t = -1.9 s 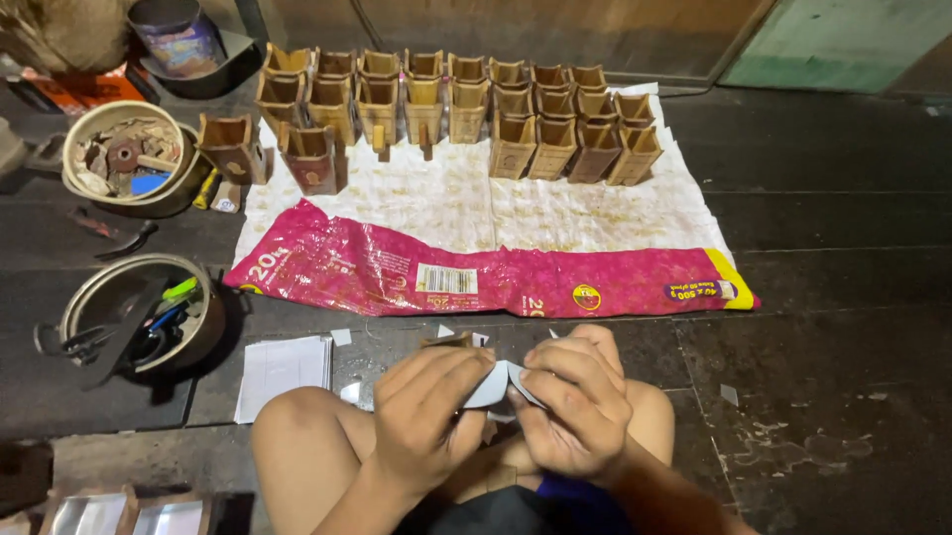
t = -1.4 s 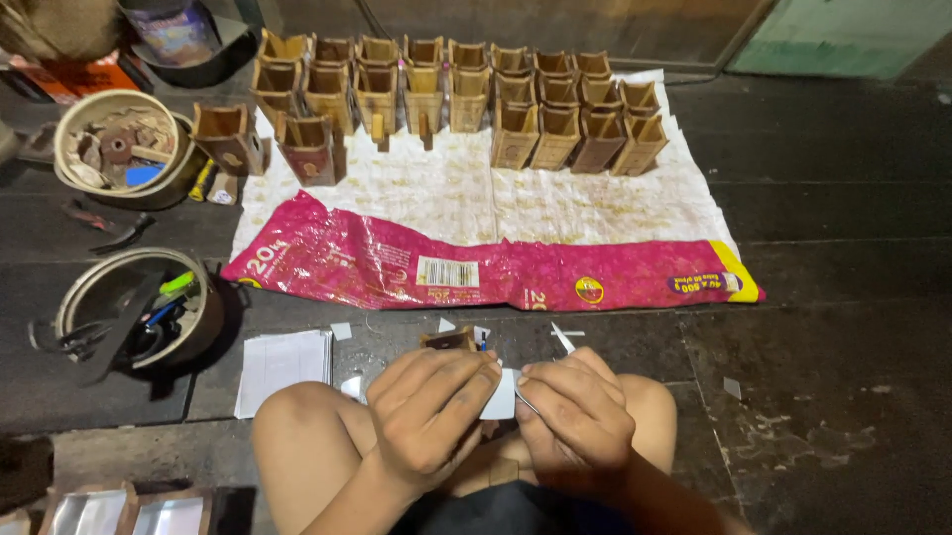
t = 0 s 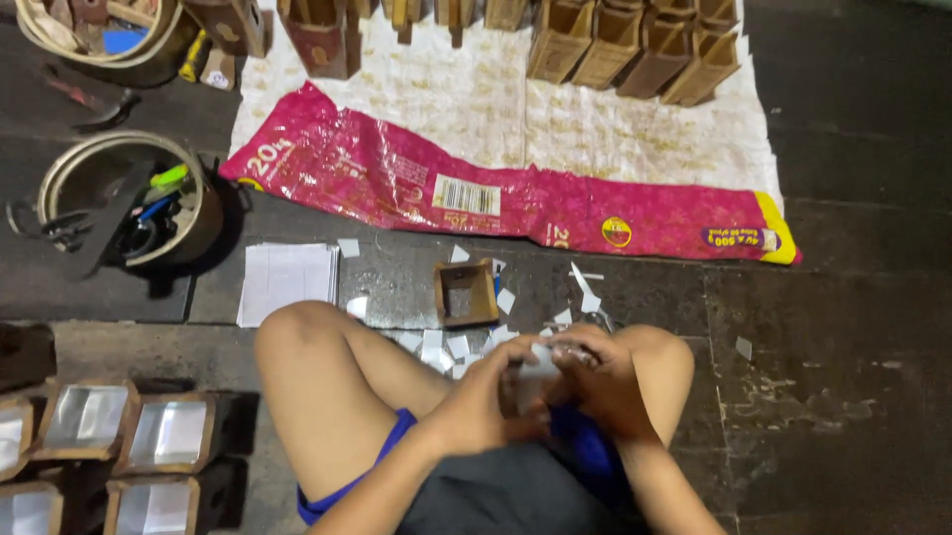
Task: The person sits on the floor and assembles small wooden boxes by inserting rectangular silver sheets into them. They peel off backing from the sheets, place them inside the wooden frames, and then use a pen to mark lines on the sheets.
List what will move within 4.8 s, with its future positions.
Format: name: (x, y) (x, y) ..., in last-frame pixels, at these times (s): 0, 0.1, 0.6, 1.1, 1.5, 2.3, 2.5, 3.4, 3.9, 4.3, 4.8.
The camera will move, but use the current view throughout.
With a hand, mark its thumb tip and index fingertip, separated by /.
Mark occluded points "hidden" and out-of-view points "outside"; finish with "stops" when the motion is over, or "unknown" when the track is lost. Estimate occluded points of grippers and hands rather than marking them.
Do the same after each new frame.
folded silver sheet liner: (535, 372) (541, 361) (541, 318) (614, 297) (623, 294) (494, 280) (469, 280) (456, 281) (461, 281) (455, 285) (454, 292)
small wooden box: (467, 293) (467, 293) (467, 293) (461, 287) (453, 289) (458, 271) (455, 281) (444, 279) (453, 277) (448, 279) (444, 293)
left hand: (546, 416)/(535, 366) (547, 426)/(526, 356) (492, 361)/(490, 325) (449, 332)/(451, 266) (455, 320)/(437, 257) (489, 309)/(443, 273) (476, 318)/(434, 278) (445, 311)/(429, 292) (444, 306)/(437, 296) (435, 267)/(432, 248) (447, 281)/(439, 254)
right hand: (555, 354)/(545, 343) (559, 353)/(562, 321) (537, 345)/(567, 286) (611, 317)/(653, 277) (624, 320)/(663, 277) (493, 319)/(508, 238) (482, 318)/(472, 243) (469, 312)/(455, 254) (472, 307)/(460, 261) (469, 307)/(449, 258) (471, 314)/(445, 264)

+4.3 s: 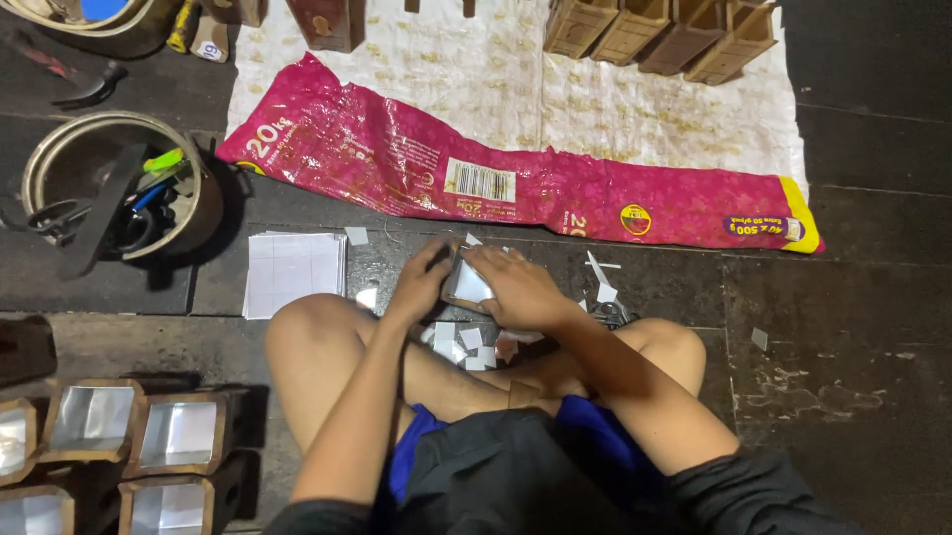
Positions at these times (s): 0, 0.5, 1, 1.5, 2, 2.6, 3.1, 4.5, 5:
folded silver sheet liner: (472, 281) (469, 289) (471, 293) (481, 288) (481, 290) (478, 287) (472, 285) (480, 292) (490, 306)
small wooden box: (470, 282) (468, 294) (471, 298) (481, 292) (481, 294) (478, 291) (472, 289) (480, 297) (492, 309)
left hand: (450, 262)/(446, 241) (462, 276)/(453, 246) (457, 285)/(447, 255) (487, 311)/(474, 258) (487, 310)/(473, 266) (488, 309)/(460, 246) (479, 312)/(437, 257) (460, 311)/(447, 268) (479, 310)/(463, 281)
right hand: (487, 305)/(465, 254) (489, 312)/(461, 259) (490, 318)/(463, 264) (505, 269)/(510, 259) (496, 271)/(503, 271) (492, 273)/(502, 267) (483, 302)/(502, 274) (485, 269)/(497, 268) (507, 282)/(512, 275)

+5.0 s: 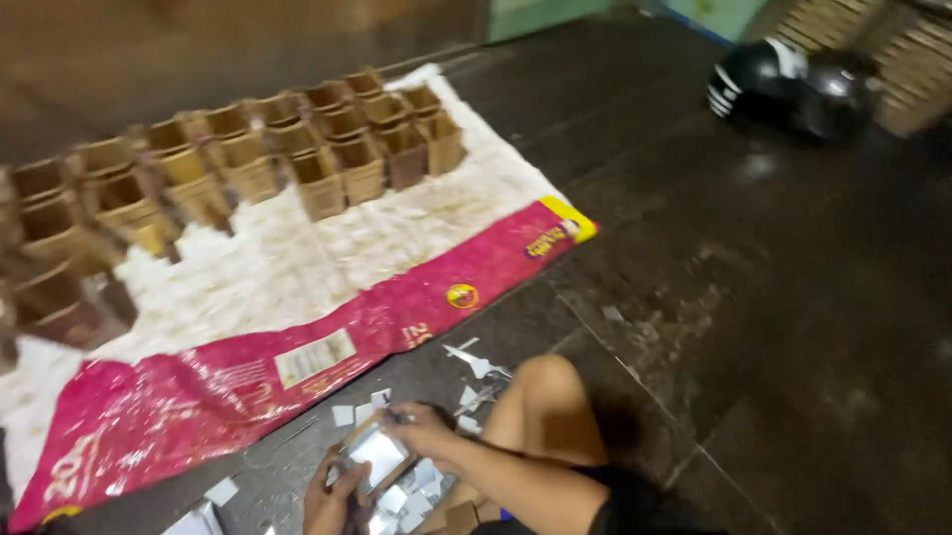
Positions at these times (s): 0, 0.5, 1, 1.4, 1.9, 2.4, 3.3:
folded silver sheet liner: (376, 453) (370, 446) (372, 450) (368, 450) (368, 449) (367, 475) outside
small wooden box: (376, 456) (369, 449) (372, 453) (368, 454) (370, 450) (365, 470) outside
left hand: (367, 465)/(344, 445) (358, 458)/(342, 435) (356, 449)/(340, 432) (354, 452)/(336, 433) (352, 445)/(340, 432) (337, 483)/(322, 442) outside
right hand: (377, 423)/(384, 412) (380, 420)/(389, 405) (350, 419)/(372, 412) (348, 420)/(379, 406) (383, 429)/(389, 412) (408, 451)/(405, 425) (443, 447)/(445, 426)

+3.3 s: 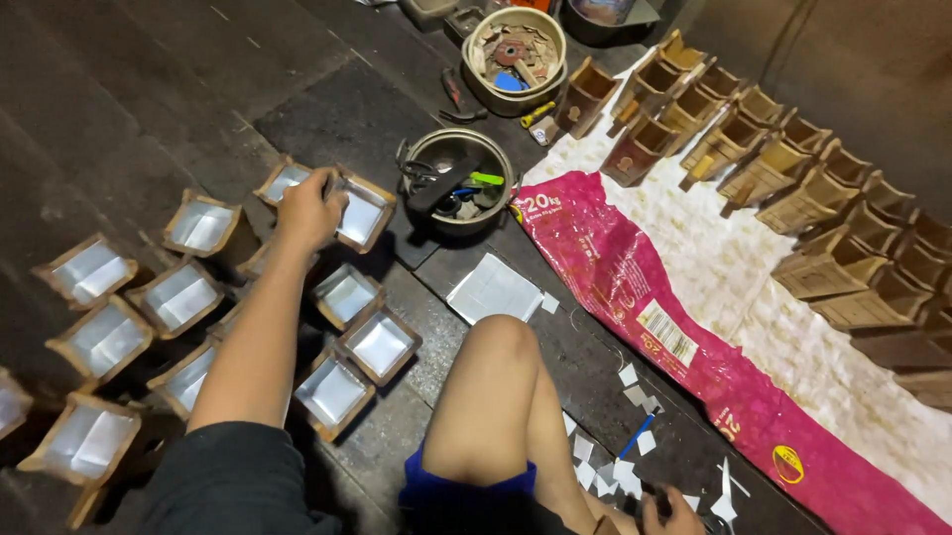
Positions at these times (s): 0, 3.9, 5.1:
dark wooden box with handle: (640, 152) (723, 371) (644, 432)
left hand: (344, 194)/(335, 180) (592, 383)/(587, 383) (616, 408)/(608, 396)
right hand: (644, 497)/(656, 489) (739, 394)/(753, 397) (684, 428)/(673, 422)

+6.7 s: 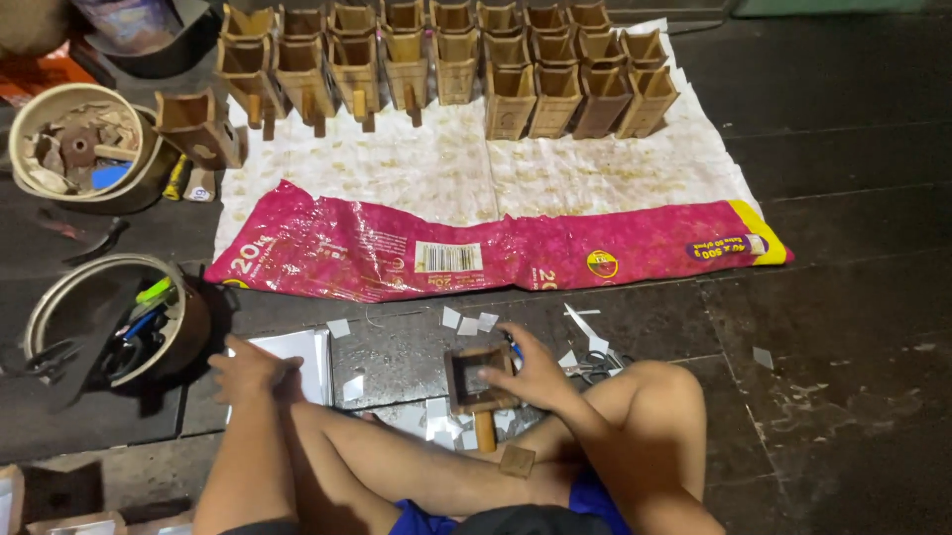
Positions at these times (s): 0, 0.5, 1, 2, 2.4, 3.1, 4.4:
dark wooden box with handle: (482, 379) (480, 356) (478, 339) stops
blue pen: (515, 349) (511, 342) (575, 360) (561, 351) (481, 331) (462, 319) (516, 316)
flat silver sheet with grid lines: (286, 366) (266, 374) (270, 348) (480, 395) stops
left hand: (299, 363)/(234, 348) (260, 359)/(204, 344) (234, 326)/(220, 323) (454, 360)/(435, 348) (445, 354)/(434, 348) (450, 358)/(437, 340) (452, 361)/(444, 348)
right hand: (484, 374)/(498, 330) (498, 348)/(500, 329) (548, 333)/(544, 326) (575, 331)/(562, 338) (490, 349)/(495, 341) (489, 343)/(489, 335) (519, 344)/(524, 339)

